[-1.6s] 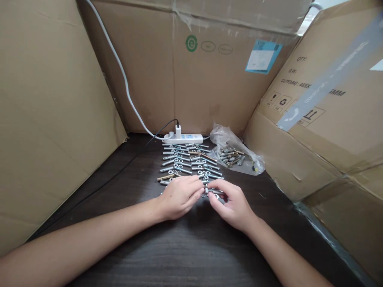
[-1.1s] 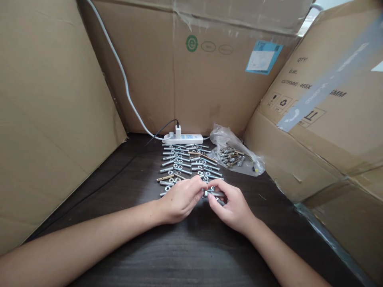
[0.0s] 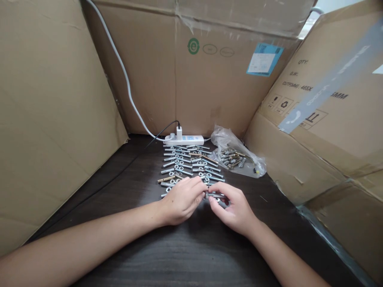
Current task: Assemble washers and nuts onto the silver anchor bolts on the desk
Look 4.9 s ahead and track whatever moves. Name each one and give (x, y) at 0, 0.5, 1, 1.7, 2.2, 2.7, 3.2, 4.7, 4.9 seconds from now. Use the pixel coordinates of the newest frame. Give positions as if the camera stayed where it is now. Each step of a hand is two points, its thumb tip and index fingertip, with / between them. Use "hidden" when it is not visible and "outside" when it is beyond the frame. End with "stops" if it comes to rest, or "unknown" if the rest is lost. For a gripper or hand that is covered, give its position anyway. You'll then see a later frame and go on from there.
silver hex nut: (207, 195) (207, 195) (206, 195) (205, 196) (204, 189) (204, 206) (201, 202) (200, 212) hidden
left hand: (203, 194)/(206, 197) (201, 196)/(210, 197) (203, 194)/(203, 199) (202, 199)/(207, 196) (205, 195)/(206, 190) (205, 207)/(203, 208) (201, 198)/(202, 208) (207, 204)/(204, 212) (212, 204)/(207, 213)
right hand: (212, 199)/(208, 197) (211, 200)/(207, 199) (211, 200)/(208, 198) (211, 199)/(205, 197) (212, 195)/(209, 193) (214, 199)/(211, 196) (209, 204)/(200, 199) (216, 200)/(216, 205) (214, 196)/(222, 210)

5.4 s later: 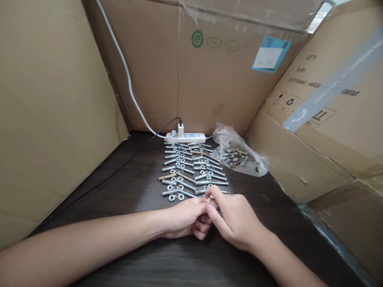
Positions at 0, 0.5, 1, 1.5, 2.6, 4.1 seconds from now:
silver bolt sleeve: hidden hidden (226, 185) hidden hidden (231, 170)
left hand: (220, 207)/(207, 212) (220, 218)/(209, 219) (221, 190)/(215, 193) (232, 172)/(229, 172) (241, 182)/(245, 179) (233, 250)/(239, 245)
right hand: (207, 206)/(207, 204) (208, 208)/(205, 205) (244, 175)/(235, 174) (247, 176)/(237, 167) (255, 171)/(246, 163) (242, 176)/(239, 176)

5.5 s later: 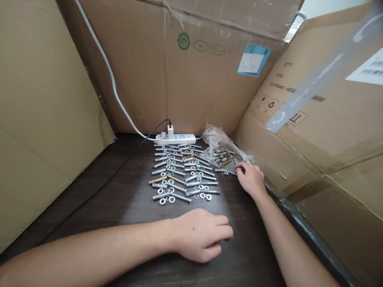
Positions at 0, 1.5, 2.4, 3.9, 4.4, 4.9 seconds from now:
silver anchor bolt: hidden (248, 165) (238, 178) (213, 191) (206, 186) (196, 199)
silver hex nut: hidden hidden hidden hidden (203, 186) (192, 200)
left hand: (218, 246)/(225, 243) (218, 245)/(227, 241) (217, 242)/(227, 239) (208, 196)/(214, 192) (202, 190)/(205, 184) (189, 203)/(191, 200)
right hand: (239, 169)/(236, 168) (254, 158)/(259, 159) (233, 181)/(236, 185) (212, 198)/(210, 189) (206, 191)/(202, 189) (196, 204)/(190, 200)

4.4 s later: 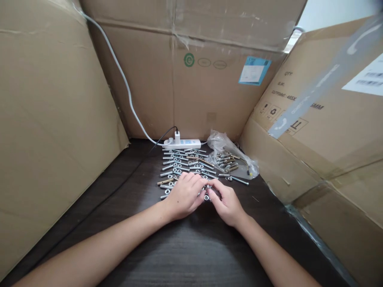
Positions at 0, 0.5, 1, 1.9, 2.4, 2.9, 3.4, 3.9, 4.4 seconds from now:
silver anchor bolt: (209, 188) (200, 200) (201, 205) (202, 204) (202, 205) stops
silver hex nut: (207, 187) (197, 200) (196, 205) stops
left hand: (205, 192)/(209, 186) (193, 203)/(196, 200) (193, 204)/(188, 212) (191, 203)/(196, 204) (191, 203)/(194, 205) (191, 203)/(195, 204) (191, 204)/(196, 204) (192, 205)/(195, 209) (190, 206)/(198, 208)
right hand: (210, 192)/(206, 191) (200, 204)/(195, 200) (199, 211)/(195, 208) (200, 210)/(196, 204) (201, 211)/(197, 205) (201, 211)/(195, 204) (203, 211)/(197, 206) stops

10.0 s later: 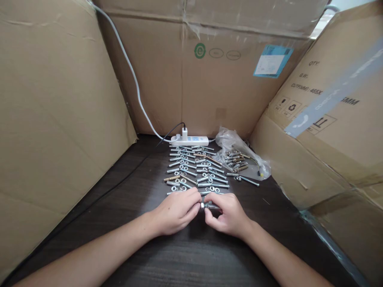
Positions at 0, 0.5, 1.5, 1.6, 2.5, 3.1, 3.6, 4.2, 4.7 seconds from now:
silver hex nut: (203, 205) (202, 205) (202, 206) (202, 206) (195, 202) hidden hidden hidden hidden
left hand: (199, 205)/(200, 210) (197, 206)/(203, 206) (198, 206)/(200, 210) (199, 206)/(199, 211) (197, 198)/(190, 208) (199, 200)/(197, 211) (202, 204)/(197, 208) stops
right hand: (209, 211)/(204, 207) (209, 211)/(203, 207) (208, 211)/(204, 207) (208, 211)/(204, 207) (207, 209)/(203, 205) (200, 211)/(196, 203) stops

